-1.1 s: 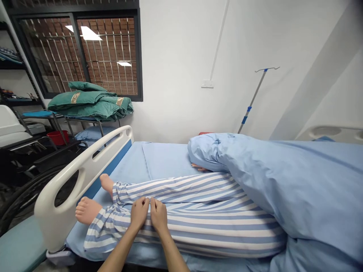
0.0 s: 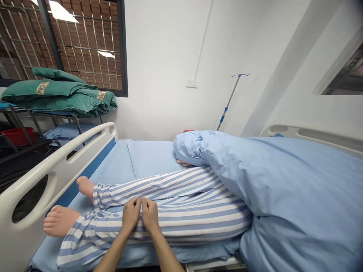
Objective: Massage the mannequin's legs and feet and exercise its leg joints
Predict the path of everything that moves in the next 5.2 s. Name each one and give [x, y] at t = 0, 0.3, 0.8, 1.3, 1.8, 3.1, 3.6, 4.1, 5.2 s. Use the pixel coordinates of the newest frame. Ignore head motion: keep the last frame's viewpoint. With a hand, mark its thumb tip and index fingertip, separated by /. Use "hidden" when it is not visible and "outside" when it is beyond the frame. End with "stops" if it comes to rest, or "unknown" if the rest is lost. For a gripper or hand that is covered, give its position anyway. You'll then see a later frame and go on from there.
left hand: [141, 197]/[138, 207] [146, 196]/[146, 204] [147, 199]/[146, 209] [156, 192]/[155, 201] [154, 198]/[154, 206] [165, 198]/[165, 206] [172, 197]/[172, 205] [173, 200]/[173, 208] [180, 200]/[180, 208]
right hand: [145, 197]/[141, 208] [147, 197]/[143, 207] [151, 196]/[150, 207] [158, 196]/[153, 205] [158, 195]/[157, 206] [170, 197]/[166, 206] [176, 195]/[172, 205] [179, 197]/[175, 207] [185, 195]/[184, 206]

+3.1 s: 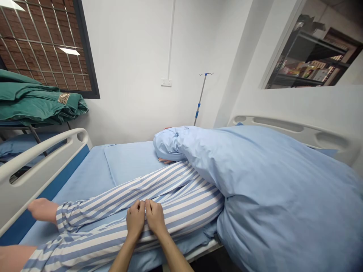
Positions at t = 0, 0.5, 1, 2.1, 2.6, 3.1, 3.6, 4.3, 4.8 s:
mannequin's left leg in striped pajamas: [128, 234] [130, 234] [130, 235] [132, 234] [131, 235] [135, 233] [134, 234] [142, 230] [143, 230]
left hand: [143, 201]/[144, 211] [150, 199]/[151, 208] [152, 201]/[152, 210] [159, 200]/[160, 208] [160, 200]/[160, 209] [164, 196]/[165, 204] [167, 198]/[167, 206] [174, 193]/[174, 202] [176, 196]/[176, 204]
right hand: [148, 199]/[145, 210] [153, 197]/[150, 207] [157, 198]/[154, 208] [162, 193]/[162, 205] [163, 193]/[162, 204] [168, 192]/[167, 202] [173, 190]/[173, 201] [177, 191]/[175, 201] [181, 187]/[180, 197]

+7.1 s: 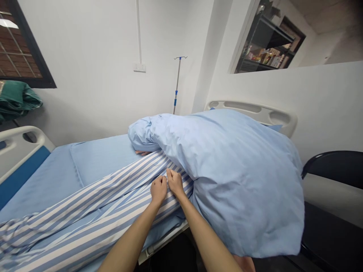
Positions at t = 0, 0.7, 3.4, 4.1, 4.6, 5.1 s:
mannequin's left leg in striped pajamas: [112, 228] [101, 236] [100, 235] [102, 235] [97, 239] [97, 235]
left hand: [165, 176]/[166, 185] [26, 235]/[17, 257] [20, 243]/[33, 244] [33, 241]/[50, 238] [35, 238]/[49, 237] [45, 233]/[59, 231]
right hand: [168, 169]/[167, 178] [165, 172]/[167, 179] [23, 242]/[18, 261] [33, 229]/[29, 248] [38, 234]/[32, 250] [40, 232]/[38, 248]

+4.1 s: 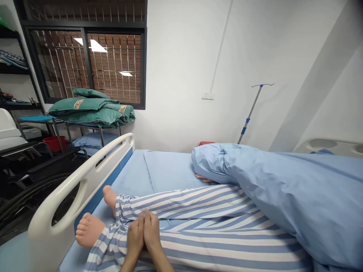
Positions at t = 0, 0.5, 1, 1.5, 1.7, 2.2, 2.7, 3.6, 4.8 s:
mannequin's left leg in striped pajamas: [190, 251] [185, 252] [185, 247] [187, 246] [187, 250] [182, 250] [178, 249] [178, 248] [175, 247]
left hand: [142, 218]/[146, 222] [145, 217]/[147, 221] [149, 217]/[152, 220] [148, 216]/[152, 221] [151, 215]/[153, 226] [157, 218]/[159, 227] [157, 218]/[159, 229] [164, 215]/[166, 226] [168, 213]/[170, 226]
right hand: [146, 209]/[142, 222] [148, 215]/[142, 225] [150, 214]/[146, 226] [151, 217]/[146, 228] [152, 217]/[147, 228] [158, 216]/[152, 226] [162, 215]/[157, 227] [166, 215]/[162, 226] [173, 212]/[170, 225]

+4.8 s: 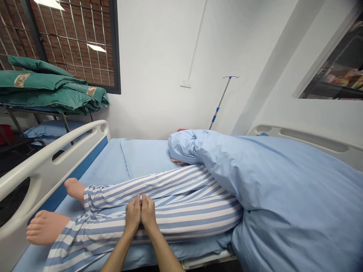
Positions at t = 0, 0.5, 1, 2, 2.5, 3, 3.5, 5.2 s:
left hand: [140, 196]/[142, 207] [141, 198]/[144, 208] [147, 192]/[145, 206] [151, 192]/[149, 204] [150, 195]/[151, 207] [154, 197]/[156, 208] [157, 192]/[156, 205] [164, 197]/[167, 207]
right hand: [144, 195]/[141, 207] [145, 197]/[140, 208] [151, 194]/[148, 206] [155, 194]/[151, 205] [154, 195]/[152, 206] [157, 196]/[153, 206] [161, 195]/[155, 206] [168, 196]/[163, 205]

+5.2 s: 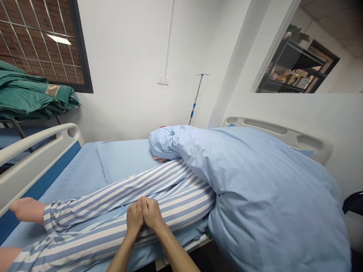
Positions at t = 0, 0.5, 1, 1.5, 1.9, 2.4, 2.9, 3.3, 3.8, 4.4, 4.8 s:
mannequin's left leg in striped pajamas: [122, 235] [126, 232] [128, 230] [130, 230] [133, 228] [132, 227] [132, 226] [134, 226] [133, 230] [134, 229] [140, 225]
left hand: [141, 198]/[145, 207] [146, 195]/[148, 207] [152, 194]/[155, 201] [153, 193]/[154, 204] [157, 185]/[157, 195] [161, 188]/[164, 195] [165, 188]/[168, 195] [168, 182]/[171, 191] [168, 186]/[172, 194] [173, 186]/[175, 194] [175, 185]/[177, 194]
right hand: [143, 196]/[140, 207] [152, 193]/[149, 206] [155, 192]/[153, 202] [159, 189]/[158, 200] [163, 188]/[160, 198] [164, 186]/[162, 196] [168, 185]/[166, 195] [172, 183]/[166, 190] [170, 182]/[170, 192] [175, 184]/[173, 193] [180, 182]/[178, 192]

